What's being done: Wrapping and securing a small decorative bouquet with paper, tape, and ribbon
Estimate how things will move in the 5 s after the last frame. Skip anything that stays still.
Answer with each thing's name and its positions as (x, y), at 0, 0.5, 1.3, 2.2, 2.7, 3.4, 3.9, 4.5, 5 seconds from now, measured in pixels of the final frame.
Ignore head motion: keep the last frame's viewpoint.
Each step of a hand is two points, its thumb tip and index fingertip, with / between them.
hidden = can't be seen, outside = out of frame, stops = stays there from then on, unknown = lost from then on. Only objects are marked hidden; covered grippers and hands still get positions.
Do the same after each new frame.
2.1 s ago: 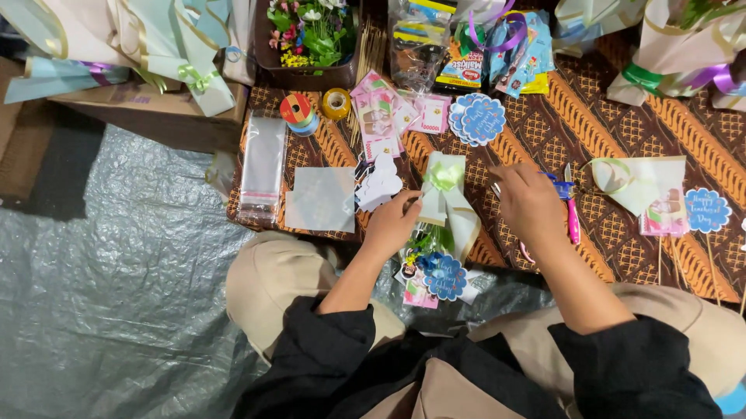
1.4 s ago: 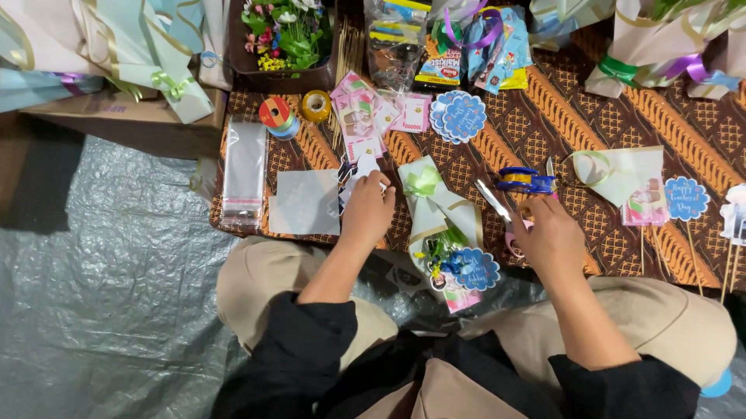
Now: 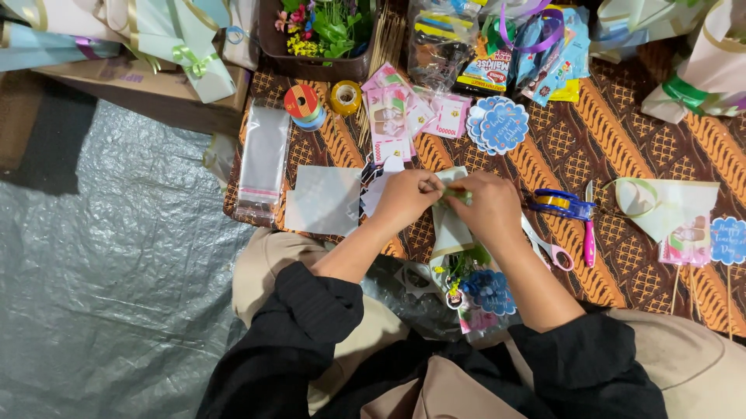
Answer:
right hand: (449, 201)/(450, 189) (446, 197)/(451, 189) (446, 197)/(454, 190) (450, 198)/(450, 190) (453, 197)/(452, 191) (451, 196)/(453, 192) (452, 197)/(452, 193) (453, 197)/(453, 191) (502, 211)/(504, 205)

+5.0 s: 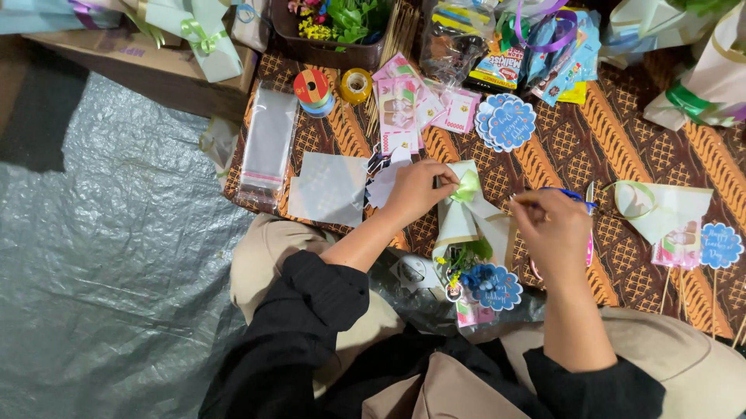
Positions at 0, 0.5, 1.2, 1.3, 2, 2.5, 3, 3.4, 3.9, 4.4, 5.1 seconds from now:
pink-handled scissors: (536, 237) (535, 237) (527, 228) (519, 222) (517, 207) (517, 204) (498, 176) (492, 174) stops
left hand: (452, 187)/(457, 185) (459, 188)/(458, 190) (463, 190)/(463, 187) (462, 190)/(463, 185) (466, 187)/(465, 184) (465, 185)/(466, 179) (463, 189)/(466, 169) (460, 186)/(467, 172) (464, 188)/(472, 176) (463, 187)/(469, 181) (463, 181)/(466, 173)
right hand: (511, 205)/(514, 199) (540, 266)/(559, 260) (538, 255)/(560, 266) (531, 245)/(554, 251) (542, 232)/(548, 220) (534, 230)/(550, 225) (503, 203)/(505, 199) (495, 199)/(501, 197) stops

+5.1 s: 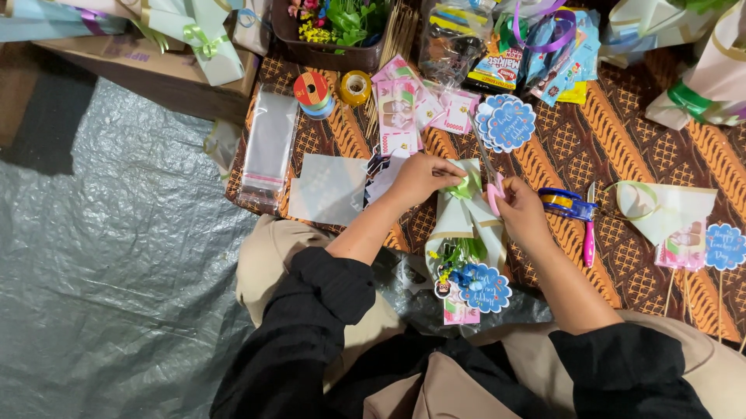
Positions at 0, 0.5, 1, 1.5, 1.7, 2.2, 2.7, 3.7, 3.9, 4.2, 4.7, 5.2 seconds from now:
pink-handled scissors: (490, 172) (489, 172) (489, 172) (501, 172) (510, 189) (513, 212) (505, 210) (498, 210) (498, 209) (497, 210) (493, 211) (491, 212)
right hand: (491, 195)/(497, 196) (489, 195)/(496, 197) (491, 196)/(497, 196) (506, 202)/(512, 199) (523, 220)/(532, 211) (527, 235)/(544, 236) (524, 243)/(533, 234) (515, 241)/(526, 230) (514, 240)/(526, 229) (512, 241)/(526, 232) (508, 240)/(519, 233) (502, 244)/(515, 234)

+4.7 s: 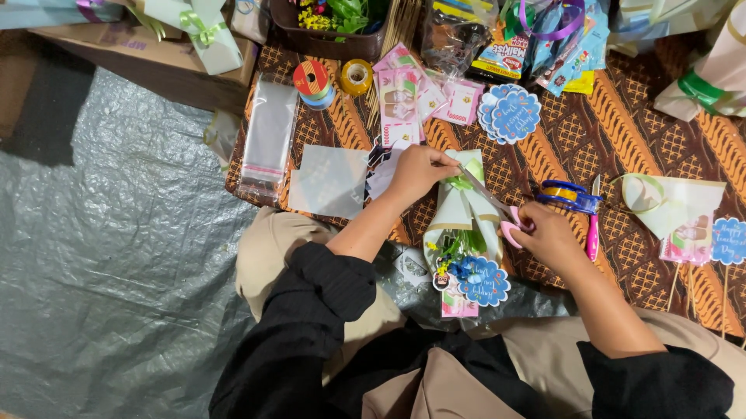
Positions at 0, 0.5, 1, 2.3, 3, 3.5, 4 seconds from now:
pink-handled scissors: (495, 205) (493, 206) (493, 205) (509, 200) (518, 196) (521, 193) (534, 192)
left hand: (459, 172)/(459, 165) (459, 171)/(458, 164) (459, 172)/(459, 164) (456, 171)/(461, 158) (440, 158)/(442, 149) (447, 156)/(454, 126) (450, 192)/(476, 164)
right hand: (510, 234)/(522, 227) (504, 238)/(517, 228) (502, 235)/(515, 227) (504, 225)/(518, 220) (509, 223)/(524, 219) (508, 222)/(524, 219) (518, 216)/(529, 216)

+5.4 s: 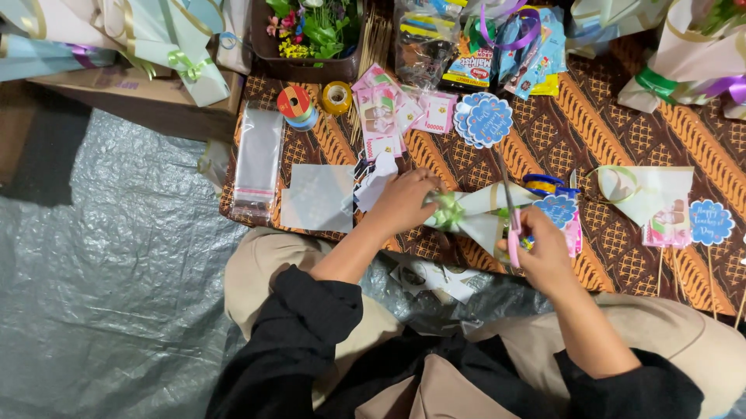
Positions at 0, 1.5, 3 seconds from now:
small pale green paper-wrapped bouquet with green bow and blue tag: (499, 218) (505, 199) (502, 199)
pink-handled scissors: (511, 215) (478, 230) (475, 230)
left hand: (435, 205)/(440, 194) (442, 219)/(441, 200) (443, 225)/(444, 206)
right hand: (496, 240)/(512, 235) (457, 249)/(473, 250) (455, 251)/(473, 252)

